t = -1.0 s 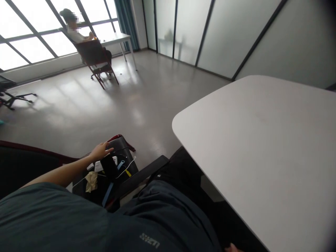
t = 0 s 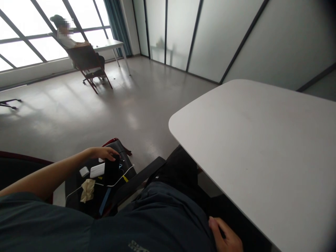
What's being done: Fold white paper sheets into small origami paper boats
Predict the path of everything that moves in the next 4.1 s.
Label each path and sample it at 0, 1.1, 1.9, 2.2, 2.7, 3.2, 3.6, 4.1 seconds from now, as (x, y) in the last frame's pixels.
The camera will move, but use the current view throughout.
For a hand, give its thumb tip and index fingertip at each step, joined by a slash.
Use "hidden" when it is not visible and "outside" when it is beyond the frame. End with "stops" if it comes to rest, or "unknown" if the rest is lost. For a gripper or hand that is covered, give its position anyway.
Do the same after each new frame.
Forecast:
black smartphone: (111, 171) (124, 180) (111, 189) (113, 192) (116, 185) (114, 189) (120, 196) (123, 195)
left hand: (116, 160)/(120, 157) (139, 139)/(148, 151) (175, 172)/(177, 173) stops
right hand: (210, 216)/(209, 226) (125, 200)/(126, 175) (116, 199)/(114, 177) (114, 200)/(115, 181) (126, 180)/(119, 174) (118, 200)/(118, 180) (124, 180)/(119, 181) (119, 185)/(119, 180)

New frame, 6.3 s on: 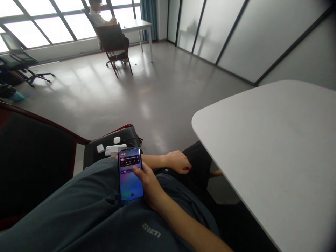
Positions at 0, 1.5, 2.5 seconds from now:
black smartphone: (131, 174) (135, 165) (136, 165)
right hand: (134, 166)/(129, 162) (144, 166)/(139, 155) (145, 172)/(139, 155)

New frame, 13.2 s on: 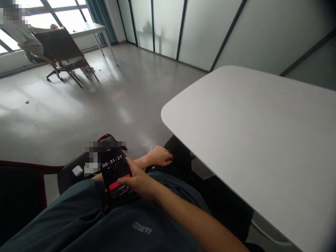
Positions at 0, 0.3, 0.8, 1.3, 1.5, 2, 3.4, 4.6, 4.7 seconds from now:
black smartphone: (116, 173) (119, 171) (125, 163) (127, 160) (126, 159) (137, 155) (108, 166) (143, 159) hidden
left hand: (170, 161)/(172, 160) (170, 161)/(172, 160) (170, 161)/(171, 160) (170, 161)/(171, 160) (170, 160)/(171, 160) (148, 135)/(155, 141) (110, 150)/(108, 153) (172, 102)/(172, 101) (191, 109)/(190, 108)
right hand: (116, 183)/(117, 163) (118, 181)/(120, 161) (134, 155)/(127, 154) (135, 155)/(129, 149) (133, 166)/(129, 152) (148, 150)/(139, 145) (158, 163)/(152, 158) (247, 212)/(210, 212) (283, 227)/(237, 222)

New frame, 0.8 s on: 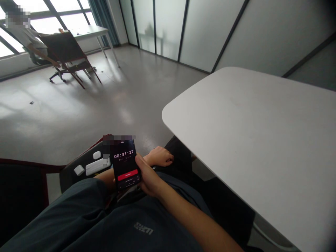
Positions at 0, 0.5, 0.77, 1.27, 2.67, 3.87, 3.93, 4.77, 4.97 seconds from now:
black smartphone: (126, 163) (128, 160) (127, 159) (138, 155) (109, 166) (144, 158) hidden hidden hidden
left hand: (171, 162)/(172, 161) (171, 161)/(172, 161) (171, 161)/(172, 161) (149, 136)/(155, 141) (111, 150)/(109, 153) (173, 103)/(173, 102) (191, 110)/(191, 109) (267, 129)/(268, 132) (265, 126)/(268, 130)
right hand: (135, 155)/(128, 154) (136, 155)/(131, 149) (134, 165)/(130, 151) (149, 150)/(140, 146) (158, 163)/(153, 158) (248, 212)/(211, 213) (283, 228)/(238, 223) outside outside

